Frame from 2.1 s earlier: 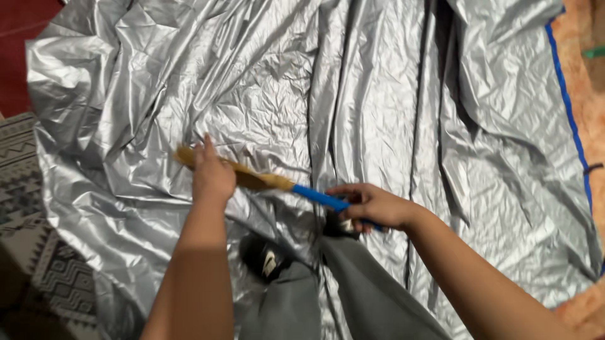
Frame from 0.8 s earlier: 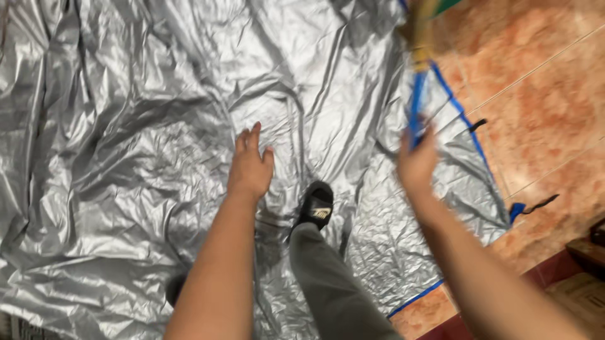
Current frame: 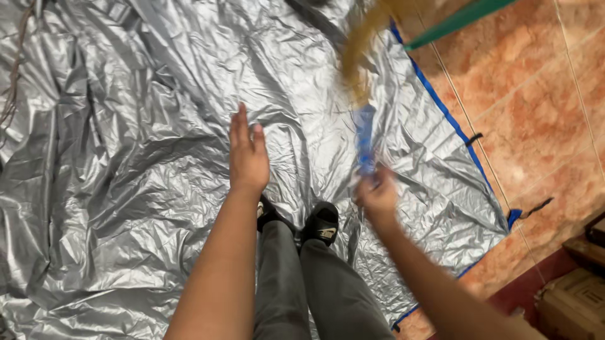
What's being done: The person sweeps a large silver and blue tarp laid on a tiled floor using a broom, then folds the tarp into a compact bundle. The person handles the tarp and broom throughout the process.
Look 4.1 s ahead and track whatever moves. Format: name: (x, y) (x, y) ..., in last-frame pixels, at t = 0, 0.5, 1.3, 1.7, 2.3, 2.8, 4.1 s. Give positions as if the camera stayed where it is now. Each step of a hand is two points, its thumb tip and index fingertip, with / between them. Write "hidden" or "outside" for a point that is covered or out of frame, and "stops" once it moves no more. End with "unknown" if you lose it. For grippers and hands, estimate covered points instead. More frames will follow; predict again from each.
straw broom with blue handle: (360, 93) (234, 114) (190, 109) outside outside (87, 195) outside
left hand: (260, 128)/(242, 106) (204, 144)/(183, 122) (106, 121)/(75, 97) (110, 95)/(77, 74) (100, 91)/(59, 67) (20, 109)/outside outside
right hand: (362, 176)/(361, 176) (282, 139)/(290, 136) (254, 119)/(249, 111) (314, 37)/(330, 20) outside (172, 157)/(159, 142) outside

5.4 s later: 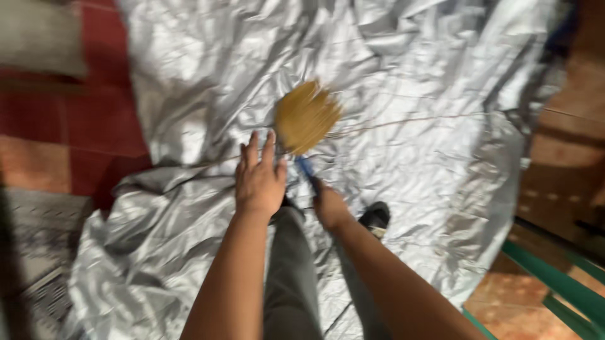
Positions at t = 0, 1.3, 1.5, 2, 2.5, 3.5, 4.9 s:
straw broom with blue handle: (301, 146) (175, 157) (147, 103) (135, 178) (175, 92) (198, 192) (219, 113)
silver and blue tarp: (317, 231) (317, 231) (317, 231) (317, 231) (317, 231) (312, 259) (280, 257)
left hand: (283, 162)/(268, 131) (181, 167)/(157, 154) (170, 172)/(146, 161) (170, 199)/(140, 177) (175, 194)/(143, 175) (230, 233)/(220, 236) (132, 207)/(120, 208)
right hand: (318, 195)/(316, 177) (235, 163)/(227, 151) (238, 139)/(231, 120) (233, 179)/(222, 165) (225, 125)/(211, 105) (252, 171)/(242, 161) (317, 109)/(305, 95)

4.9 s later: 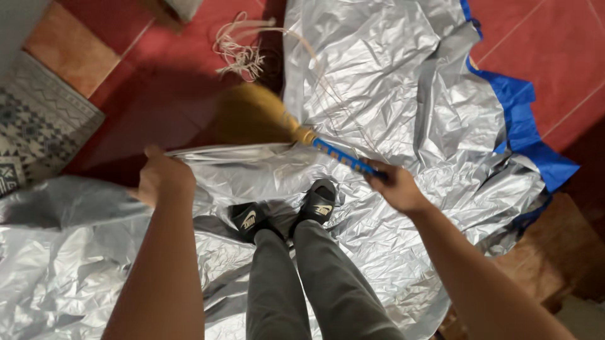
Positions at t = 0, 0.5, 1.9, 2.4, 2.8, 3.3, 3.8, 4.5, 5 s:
straw broom with blue handle: (291, 129) (464, 28) (377, 42) outside outside outside (418, 9) (468, 20) (471, 98)
silver and blue tarp: (236, 264) (241, 256) (365, 219) (365, 219) (365, 219) (365, 219) (377, 207) (357, 230) (350, 247)
left hand: (175, 160)/(160, 153) (194, 130)/(155, 120) (336, 20)/outside (381, 1)/outside outside outside outside/(368, 1) outside outside
right hand: (370, 177)/(365, 160) (470, 112)/(476, 98) (421, 73)/(415, 90) (507, 52)/(512, 41) (513, 44)/(523, 44) (446, 37)/(451, 32) (434, 84)/(433, 80) (464, 114)/(473, 104) (471, 153)/(472, 152)

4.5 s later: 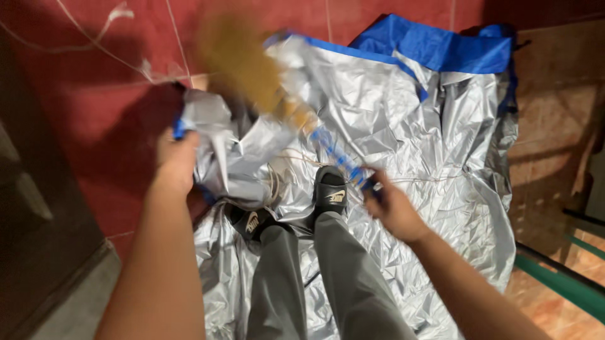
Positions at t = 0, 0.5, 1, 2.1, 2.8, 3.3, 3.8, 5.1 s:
straw broom with blue handle: (288, 109) (359, 122) (516, 122) (411, 141) (389, 109) (462, 155) (513, 227) (481, 231)
silver and blue tarp: (388, 260) (408, 273) (360, 272) stops
left hand: (199, 132)/(196, 130) (191, 187)/(186, 185) (294, 144)/(282, 101) (410, 144)/(416, 123) (392, 103)/(400, 84) (422, 106)/(439, 85) (448, 115)/(470, 95) (461, 126)/(480, 109)
right hand: (366, 194)/(365, 168) (406, 170)/(406, 162) (477, 204)/(490, 198) (428, 204)/(420, 196) (403, 184)/(399, 176) (450, 193)/(445, 189) (474, 236)/(474, 235) (442, 247)/(441, 245)

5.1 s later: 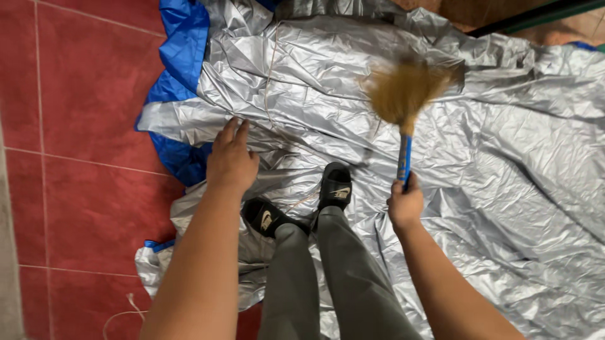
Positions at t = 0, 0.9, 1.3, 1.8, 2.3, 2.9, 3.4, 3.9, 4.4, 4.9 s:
straw broom with blue handle: (407, 118) (308, 196) (348, 166) (245, 204) (129, 157) (180, 124) (201, 95) (184, 31) hidden hidden
left hand: (252, 153)/(245, 120) (261, 192)/(260, 164) (258, 224)/(253, 194) (218, 227)/(214, 199) (113, 194)/(110, 163) (106, 161)/(103, 127) (121, 118)/(122, 80) (171, 106)/(170, 89) (211, 155)/(262, 71) unknown
right hand: (388, 181)/(392, 172) (319, 241)/(329, 222) (363, 224)/(369, 204) (317, 245)/(313, 233) (213, 189)/(218, 174) (243, 184)/(248, 169) (231, 173)/(245, 155) (158, 191)/(189, 179) (92, 190)/(180, 158) unknown

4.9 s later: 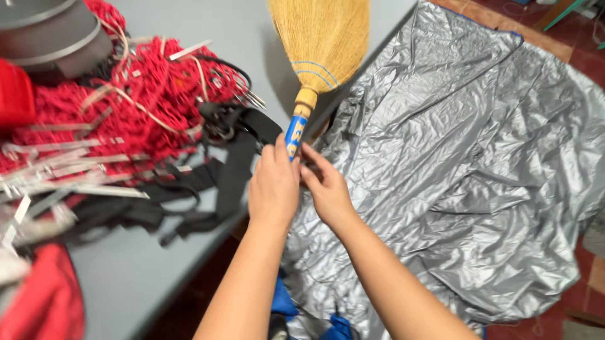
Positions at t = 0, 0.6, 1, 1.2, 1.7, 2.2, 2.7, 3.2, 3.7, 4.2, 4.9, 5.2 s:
straw broom with blue handle: (310, 85) (280, 73) (244, 64) stops
silver and blue tarp: (449, 170) (449, 170) (449, 170) (449, 170) (449, 170) (374, 278) (428, 222) (479, 175) (499, 176) (508, 144) (542, 144) (504, 170)
left hand: (299, 161)/(281, 136) (280, 116)/(272, 83) (324, 241)/(331, 218) (308, 281)/(309, 261) (279, 283)/(249, 275) (311, 269)/(303, 260) (381, 281)/(346, 235) (487, 214)/(473, 200) (592, 109)/(546, 86) outside outside (432, 201)/(432, 192)
right hand: (302, 167)/(301, 143) (289, 141)/(287, 113) (358, 249)/(355, 229) (356, 294)/(351, 276) (317, 316)/(316, 295) (310, 307)/(324, 277) (376, 260)/(372, 252) (474, 275)/(532, 245) outside outside outside (543, 324)/(534, 317)

